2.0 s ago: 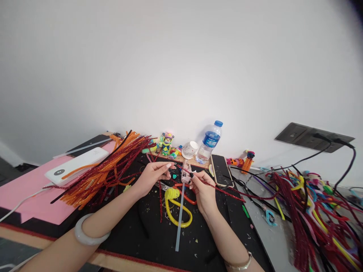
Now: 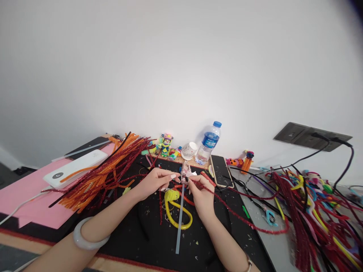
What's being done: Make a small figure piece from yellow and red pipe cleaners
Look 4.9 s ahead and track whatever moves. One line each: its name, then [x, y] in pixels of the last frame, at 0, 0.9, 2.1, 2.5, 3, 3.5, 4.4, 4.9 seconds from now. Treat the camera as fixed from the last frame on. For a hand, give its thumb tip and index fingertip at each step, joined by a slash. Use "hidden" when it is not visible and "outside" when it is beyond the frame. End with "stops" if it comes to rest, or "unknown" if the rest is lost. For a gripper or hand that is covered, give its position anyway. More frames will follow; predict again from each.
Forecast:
red glitter pipe cleaner: [231, 211] [224, 226] [223, 223] [235, 218] [230, 218] [209, 228] [210, 228] [223, 207]
left hand: [174, 175]/[180, 178] [176, 179]/[183, 179] [176, 180]/[182, 181] [173, 176]/[178, 180] [172, 171]/[168, 184] [179, 183]/[182, 185] [176, 175]/[178, 177] [176, 176]/[175, 178]
right hand: [189, 179]/[188, 180] [188, 180]/[186, 182] [189, 180]/[186, 183] [197, 176]/[195, 178] [188, 180]/[187, 183] [185, 186]/[181, 188] [183, 185]/[179, 193] [183, 184]/[180, 195]

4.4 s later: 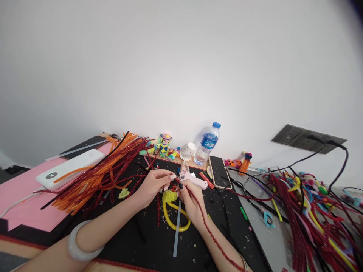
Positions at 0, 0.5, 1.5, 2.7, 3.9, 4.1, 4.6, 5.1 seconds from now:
red glitter pipe cleaner: [209, 230] [222, 209] [218, 174] [216, 185] [216, 175] [214, 170] [211, 173] [213, 181]
left hand: [175, 176]/[176, 178] [174, 177]/[173, 179] [178, 188]/[176, 185] [177, 180]/[178, 181] [175, 185]/[179, 186] [174, 185]/[179, 186] [174, 187]/[178, 190] [176, 183]/[177, 186]
right hand: [181, 186]/[177, 194] [181, 185]/[179, 197] [190, 178]/[186, 191] [187, 179]/[181, 189] [186, 181]/[183, 196] stops

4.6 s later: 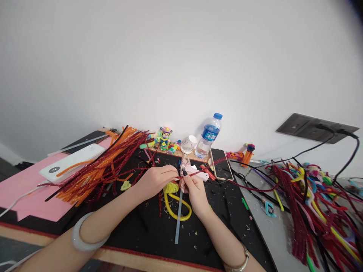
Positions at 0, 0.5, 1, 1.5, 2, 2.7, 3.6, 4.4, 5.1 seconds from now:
red glitter pipe cleaner: [212, 165] [214, 172] [216, 175] [216, 176] [214, 173] [211, 182] [210, 178] [210, 174] [209, 170]
left hand: [175, 179]/[179, 182] [177, 175]/[178, 178] [178, 175]/[173, 181] [180, 179]/[180, 178] [179, 178]/[173, 184] [178, 173]/[178, 176] [178, 175]/[177, 172] [181, 182]/[181, 179] [181, 180]/[175, 184]
right hand: [185, 173]/[183, 188] [187, 173]/[185, 186] [186, 174]/[185, 190] [189, 174]/[184, 188] [188, 174]/[189, 192] [185, 174]/[180, 186] [187, 171]/[182, 183] [190, 170]/[190, 184] [188, 173]/[190, 189]

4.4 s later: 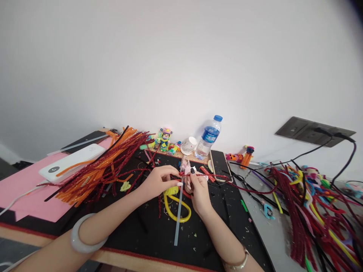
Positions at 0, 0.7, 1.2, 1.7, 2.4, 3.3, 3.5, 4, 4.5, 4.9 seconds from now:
red glitter pipe cleaner: [210, 175] [209, 172] [208, 177] [208, 173] [204, 181] [204, 176] [203, 181] [203, 177] stops
left hand: [181, 183]/[181, 180] [181, 181]/[175, 185] [181, 180]/[181, 176] [180, 183]/[174, 189] [178, 173]/[175, 180] [179, 174]/[181, 176] [177, 174]/[175, 181] [177, 174]/[175, 180] [181, 187]/[177, 189] [177, 175]/[176, 180]
right hand: [190, 171]/[190, 186] [188, 174]/[190, 190] [187, 173]/[184, 188] [188, 175]/[190, 191] [185, 175]/[183, 190] [186, 173]/[181, 186] [184, 175]/[179, 188] [186, 174]/[184, 188] [188, 175]/[189, 191] [188, 174]/[183, 188]

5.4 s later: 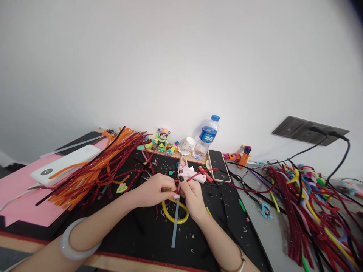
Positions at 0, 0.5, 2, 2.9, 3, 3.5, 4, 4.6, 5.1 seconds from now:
red glitter pipe cleaner: [197, 174] [197, 176] [195, 173] [201, 183] [201, 179] [201, 177] [199, 178] [203, 174] [203, 174]
small coiled yellow pipe cleaner piece: [168, 190] [168, 190] [168, 190] [168, 190] [168, 190] [168, 190] [168, 190] [169, 176] [173, 176]
left hand: [179, 195]/[169, 200] [175, 174]/[173, 180] [177, 184]/[176, 186] [175, 175]/[176, 176] [175, 176]/[177, 175] [176, 178]/[177, 175] [177, 182]/[176, 176] [174, 178]/[175, 175] [176, 183]/[175, 175]
right hand: [182, 178]/[185, 193] [182, 176]/[177, 189] [183, 177]/[187, 193] [182, 177]/[180, 187] [182, 176]/[180, 186] [186, 174]/[183, 181] [180, 175]/[179, 179] [188, 170]/[186, 175] [186, 171]/[185, 175]

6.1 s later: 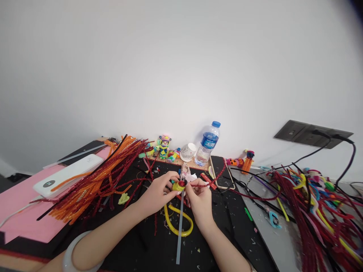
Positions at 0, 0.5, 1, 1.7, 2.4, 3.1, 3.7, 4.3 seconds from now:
red glitter pipe cleaner: [209, 184] [209, 185] [209, 184] [209, 184] [204, 188] [205, 186] [170, 233] [170, 233]
small coiled yellow pipe cleaner piece: [178, 187] [177, 185] [177, 184] [177, 186] [174, 185] [164, 169] stops
left hand: [179, 191]/[180, 181] [178, 190]/[181, 184] [178, 191]/[183, 181] [180, 191]/[183, 183] [179, 187]/[181, 183] [167, 171]/[164, 160] [167, 173]/[167, 166] [166, 174]/[166, 168]
right hand: [186, 182]/[189, 188] [188, 182]/[188, 190] [187, 182]/[189, 190] [187, 183]/[188, 191] [187, 187]/[188, 200] [189, 184]/[184, 190] [197, 188]/[195, 174] unknown

